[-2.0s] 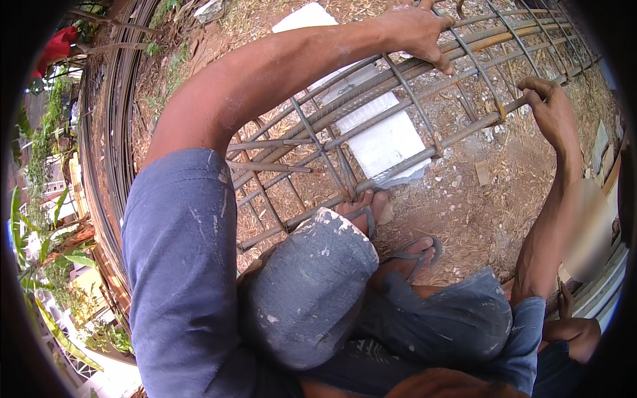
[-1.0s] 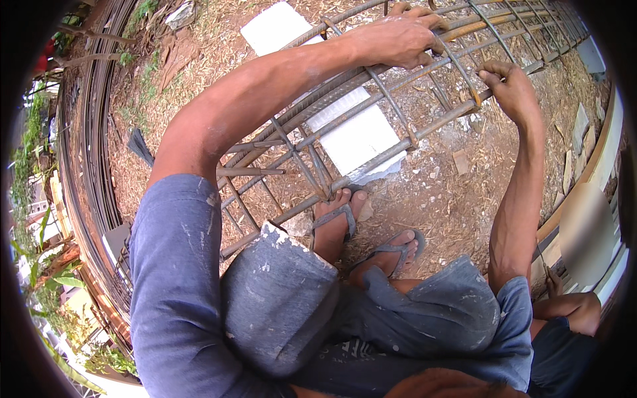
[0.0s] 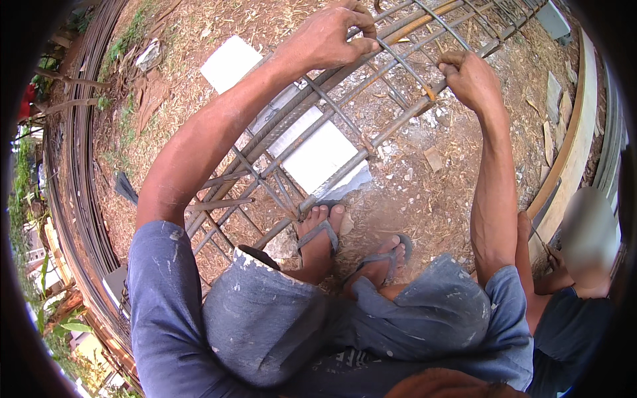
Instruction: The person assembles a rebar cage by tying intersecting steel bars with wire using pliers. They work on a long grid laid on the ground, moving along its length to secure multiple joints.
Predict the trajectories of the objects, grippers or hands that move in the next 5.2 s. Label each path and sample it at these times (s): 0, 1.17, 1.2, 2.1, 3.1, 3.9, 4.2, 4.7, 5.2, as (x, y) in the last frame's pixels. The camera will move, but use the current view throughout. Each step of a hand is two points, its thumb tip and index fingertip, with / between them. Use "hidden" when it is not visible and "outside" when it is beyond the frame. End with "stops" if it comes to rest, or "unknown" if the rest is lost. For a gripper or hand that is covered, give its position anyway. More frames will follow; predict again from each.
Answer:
left hand: (367, 45)/(374, 40) (389, 44)/(384, 37) (386, 44)/(378, 37) (411, 91)/(411, 86) (384, 86)/(381, 58) (379, 64)/(379, 60) (369, 71)/(372, 65) (379, 60)/(380, 49) (388, 64)/(383, 57)
right hand: (448, 66)/(439, 61) (429, 70)/(419, 65) (421, 71)/(410, 66) (413, 67)/(413, 77) (399, 73)/(414, 77) (400, 72)/(412, 76) (400, 72)/(413, 75) (400, 72)/(412, 73) (410, 70)/(415, 73)

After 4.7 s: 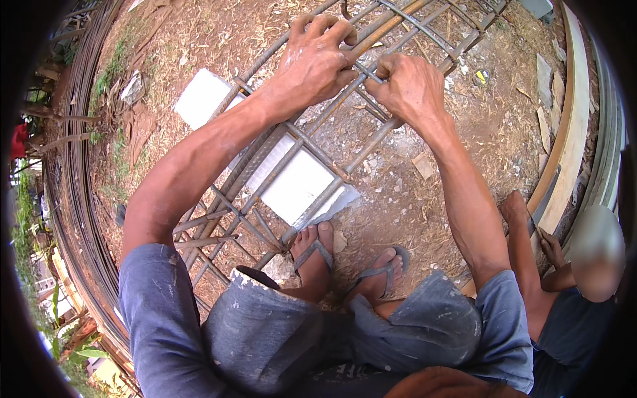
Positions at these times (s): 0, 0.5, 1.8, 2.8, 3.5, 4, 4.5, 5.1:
steel tying pliers: (187, 235) (187, 235) (187, 235) outside (416, 37) (406, 42) (397, 6) (377, 21)
left hand: (349, 74)/(348, 63) (358, 77)/(353, 70) (279, 72)/(278, 52) (337, 12)/outside (334, 59)/(351, 57) (351, 59)/(362, 55) (435, 22)/(404, 7) (424, 29)/(412, 27)
right hand: (373, 83)/(386, 82) (383, 80)/(389, 82) (418, 20)/outside outside (470, 15)/outside (459, 18)/(423, 7) outside unknown

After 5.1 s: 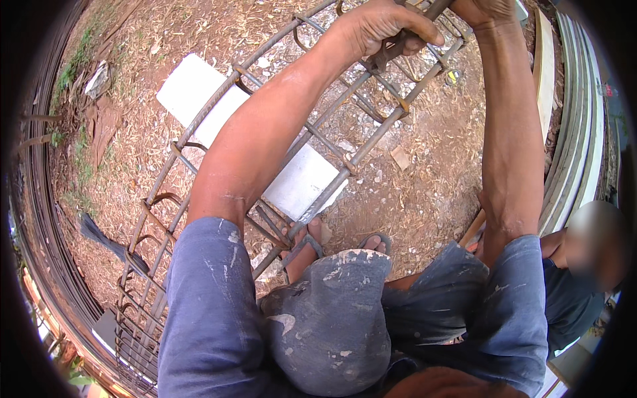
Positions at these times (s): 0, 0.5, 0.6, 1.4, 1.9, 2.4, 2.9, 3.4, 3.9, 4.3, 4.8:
steel tying pliers: (410, 32) (413, 15) (396, 40) (462, 89) (449, 41) (440, 31) (399, 43) (441, 45) (306, 97) (336, 110) (319, 106)
thin tie wire: hidden hidden hidden hidden hidden hidden hidden (406, 23) (235, 14) (338, 87) (293, 104)
left hand: (429, 38)/(418, 35) (430, 14)/(412, 10) (430, 26)/(417, 23) (447, 107)/(445, 79) (446, 48)/(436, 12) (432, 40)/outside (442, 5)/(421, 1) (403, 32)/(396, 41) (221, 37)/(229, 46) (341, 96)/(327, 90) (284, 98)/(303, 97)

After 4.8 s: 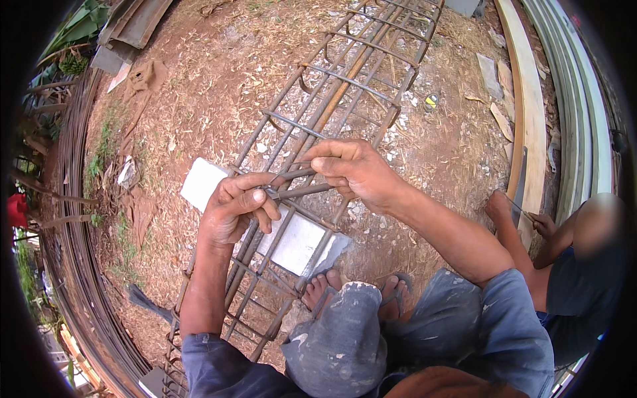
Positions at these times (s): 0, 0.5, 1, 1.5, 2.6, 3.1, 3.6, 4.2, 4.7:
steel tying pliers: (294, 184) (274, 186) (256, 198) (264, 189) (308, 279) (278, 224) (322, 177) stops
thin tie wire: (269, 191) (274, 189) (213, 263) (292, 294) (288, 305) (305, 354) (317, 172) (398, 60) (390, 77)
left hand: (259, 190)/(277, 183) (247, 189)/(247, 180) (207, 254)/(215, 271) (300, 298)/(279, 278) (286, 305)/(289, 300) (307, 358)/(306, 349) (309, 159)/(302, 161) (374, 51)/(364, 54) (371, 74)/(371, 68)
right hand: (313, 165)/(303, 170) (308, 194)/(298, 207) (262, 232)/(253, 229) (283, 199)/(287, 166) (317, 314)/(341, 274) (298, 235)/(304, 222) (342, 172)/(342, 171) (430, 65)/(425, 72) (411, 73)/(412, 80)

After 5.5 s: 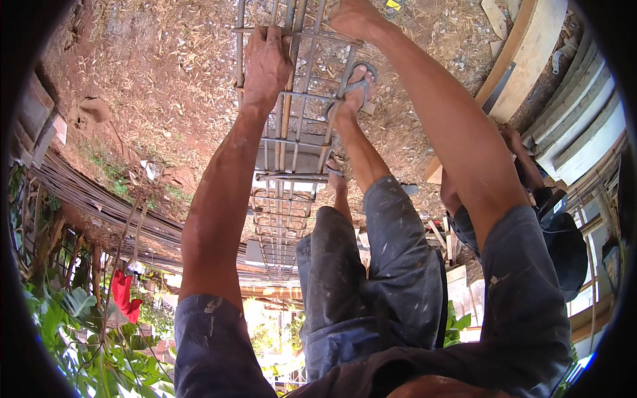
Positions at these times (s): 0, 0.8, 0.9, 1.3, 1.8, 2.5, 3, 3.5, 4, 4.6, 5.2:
thin tie wire: (307, 28) (317, 32) (324, 33) (324, 36) (323, 37) (325, 45) (319, 37) (320, 38) (320, 39) hidden hidden
left hand: (284, 37)/(278, 37) (292, 24)/(301, 27) (319, 43)/(323, 43) (330, 68)/(325, 54) (325, 52)/(312, 47) (316, 49)/(307, 49) (307, 40)/(299, 37) (289, 37)/(292, 35) (315, 26)/(317, 28) (285, 0)/outside (286, 164)/(288, 176)
right hand: (336, 18)/(344, 20) (328, 28)/(334, 29) (333, 31)/(337, 32) (334, 32)/(340, 29) (331, 36)/(332, 33) (325, 41)/(323, 30) (331, 40)/(331, 35) (326, 30)/(333, 30) (326, 35)/(328, 37) (324, 23)/(338, 34) (334, 53)/(313, 60)

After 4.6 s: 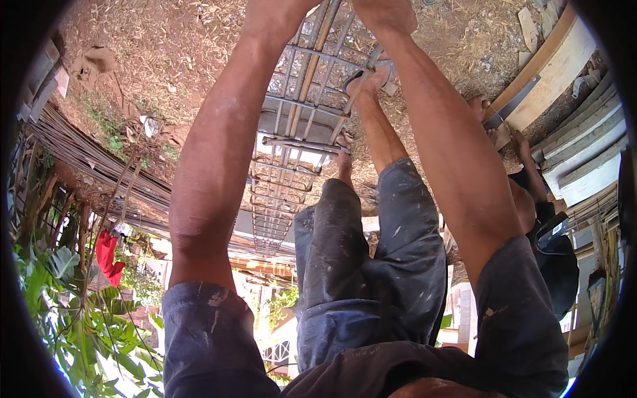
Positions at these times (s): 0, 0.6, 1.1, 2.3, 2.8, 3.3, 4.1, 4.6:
steel tying pliers: (304, 145) (302, 145) (334, 80) (411, 27) (426, 18) (417, 13) (431, 21) (419, 28)
left hand: outside (294, 134)/(294, 147) (316, 67)/(325, 70) (417, 16)/outside (435, 28)/outside (431, 12)/outside (430, 26)/(432, 2) (429, 26)/(421, 1)
right hand: outside/(372, 7) (366, 24)/(345, 27) (345, 132)/(349, 106) (408, 23)/(429, 35) (441, 35)/(459, 39) (417, 8)/(435, 23) (461, 40)/(463, 33) (415, 45)/(428, 55)

